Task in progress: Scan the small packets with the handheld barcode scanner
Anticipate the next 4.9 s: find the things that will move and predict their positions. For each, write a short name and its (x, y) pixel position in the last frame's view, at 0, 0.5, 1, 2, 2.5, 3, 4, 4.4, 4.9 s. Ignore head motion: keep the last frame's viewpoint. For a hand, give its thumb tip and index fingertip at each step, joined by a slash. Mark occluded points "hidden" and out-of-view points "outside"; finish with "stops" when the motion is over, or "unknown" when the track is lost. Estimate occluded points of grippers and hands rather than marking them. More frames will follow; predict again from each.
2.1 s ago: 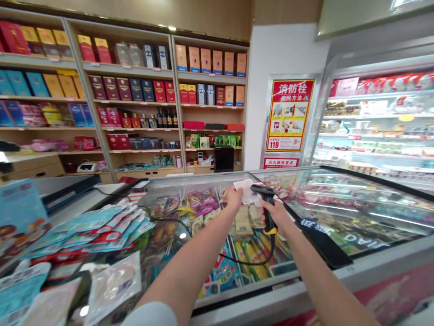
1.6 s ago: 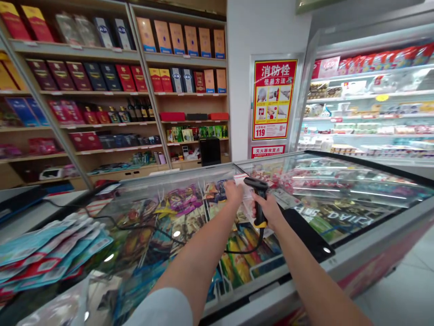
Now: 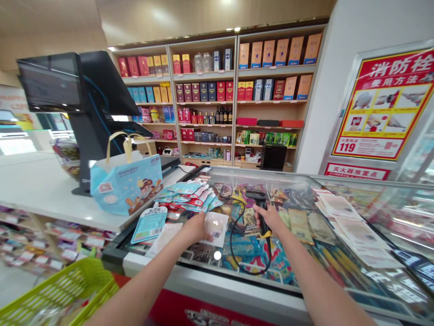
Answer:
black and yellow barcode scanner: (260, 207) (266, 202) (262, 206) (309, 202) (356, 212) (341, 212) (259, 203) (260, 207) (260, 206)
pale pink flat packet: (215, 228) (238, 183) (237, 187) (283, 188) (327, 200) (338, 205) stops
pale pink flat packet: (165, 239) (165, 239) (165, 239) (165, 239) (165, 239) (165, 239) (219, 201) (236, 189) (236, 188)
left hand: (209, 243)/(207, 223) (230, 186)/(231, 188) (233, 192)/(235, 191) (284, 193)/(280, 190) (328, 200)/(331, 202) unknown
right hand: (251, 207)/(257, 211) (257, 200)/(261, 205) (253, 205)/(259, 214) (297, 200)/(301, 204) (342, 207)/(341, 208) (325, 207)/(328, 211) (251, 200)/(257, 207) (252, 204)/(258, 210) (251, 206)/(257, 214)

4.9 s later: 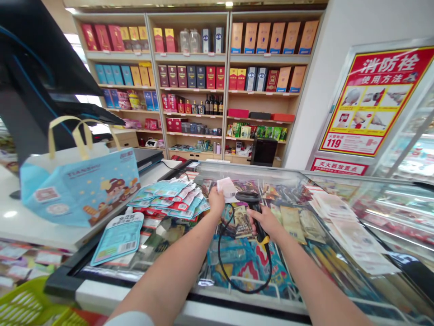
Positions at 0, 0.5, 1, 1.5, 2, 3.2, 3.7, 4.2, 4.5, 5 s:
black and yellow barcode scanner: (254, 210) (254, 212) (309, 209) (365, 216) (350, 214) (264, 209) (265, 209) (262, 212) (264, 212) (262, 215)
pale pink flat packet: (227, 189) (228, 190) (275, 188) (335, 200) (336, 204) stops
blue spouted pouch: (119, 238) (119, 238) (119, 238) (119, 238) (119, 238) (151, 208) (223, 192) (227, 192) (232, 188) (231, 190)
left hand: (220, 191)/(221, 192) (221, 191)/(222, 191) (267, 187)/(264, 190) (320, 194)/(320, 194) (296, 194)/(290, 190) (153, 212)/(150, 209) (216, 195)/(217, 186) (222, 190)/(222, 187) (228, 189)/(229, 188) (225, 190)/(227, 188)
right hand: (245, 211)/(250, 219) (244, 212)/(250, 219) (296, 205)/(303, 213) (348, 208)/(355, 215) (334, 207)/(338, 216) (255, 206)/(260, 212) (258, 207)/(259, 216) (253, 213)/(258, 218) (255, 214)/(261, 218) (253, 218)/(260, 222)

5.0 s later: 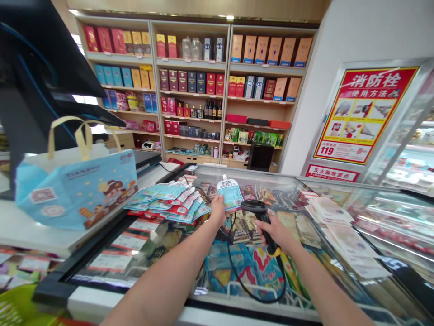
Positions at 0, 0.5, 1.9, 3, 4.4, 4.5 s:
black and yellow barcode scanner: (261, 219) (262, 220) (330, 225) (239, 209) (221, 216) (222, 215)
blue spouted pouch: (230, 194) (230, 194) (310, 211) (301, 218) stops
blue spouted pouch: hidden hidden hidden (179, 191) (193, 184) (193, 182)
left hand: (224, 194)/(225, 192) (224, 193)/(226, 192) (296, 213)/(290, 199) (185, 194)/(175, 192) (185, 183)/(186, 183) (186, 183)/(187, 183)
right hand: (252, 222)/(259, 226) (253, 222)/(260, 228) (316, 219)/(324, 230) (231, 211)/(236, 218) (211, 217)/(216, 223) (212, 217)/(217, 221)

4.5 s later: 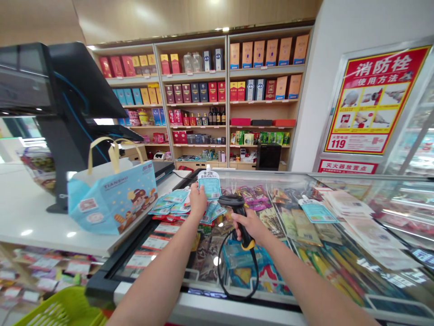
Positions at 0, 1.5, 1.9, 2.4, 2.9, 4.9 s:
black and yellow barcode scanner: (238, 214) (339, 219) (263, 207) (248, 214) (249, 213) (360, 219)
blue spouted pouch: (209, 185) (317, 207) (320, 211) (320, 211) (320, 211) hidden
red and white spouted pouch: hidden (207, 196) hidden hidden hidden (319, 199)
left hand: (201, 187)/(202, 187) (284, 193)/(280, 187) (212, 191)/(204, 184) unknown
right hand: (229, 215)/(234, 220) (324, 215)/(332, 223) (254, 204)/(261, 212) (239, 214)/(245, 223) (240, 213)/(242, 213) (343, 212)/(345, 217)

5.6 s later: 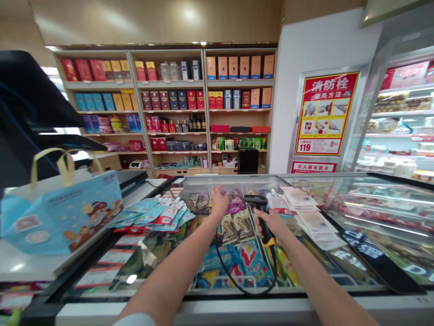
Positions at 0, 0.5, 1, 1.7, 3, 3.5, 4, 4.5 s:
black and yellow barcode scanner: (261, 213) (212, 213) (214, 217) (213, 218) (223, 211) (293, 207) (305, 208) (253, 206)
blue spouted pouch: (144, 206) (137, 212) (145, 204) (184, 197) (195, 195) (269, 192) (281, 198) (278, 202)
left hand: (226, 194)/(222, 187) (151, 202)/(142, 199) (145, 198)/(140, 202) (184, 202)/(181, 198) (195, 198)/(192, 196) (263, 194)/(261, 191) (272, 199)/(266, 191) (217, 196)/(214, 190)
right hand: (252, 210)/(258, 218) (204, 211)/(210, 218) (205, 219)/(212, 226) (204, 218)/(211, 223) (214, 211)/(220, 216) (282, 202)/(288, 212) (294, 204)/(300, 212) (245, 204)/(251, 210)

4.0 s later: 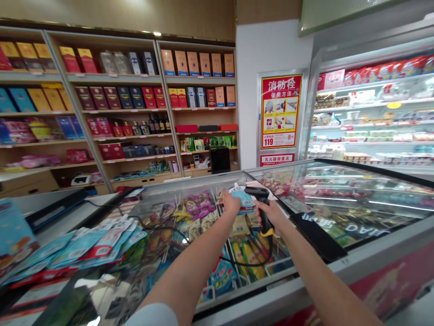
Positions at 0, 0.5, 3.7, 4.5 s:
black and yellow barcode scanner: (262, 205) (213, 213) (254, 198) (225, 208)
blue spouted pouch: (80, 246) (80, 246) (240, 195) (245, 200)
left hand: (237, 199)/(232, 191) (177, 207)/(173, 200) (234, 186)/(233, 186) (189, 198)/(187, 194)
right hand: (252, 202)/(258, 209) (203, 211)/(210, 217) (245, 197)/(249, 199) (215, 206)/(222, 212)

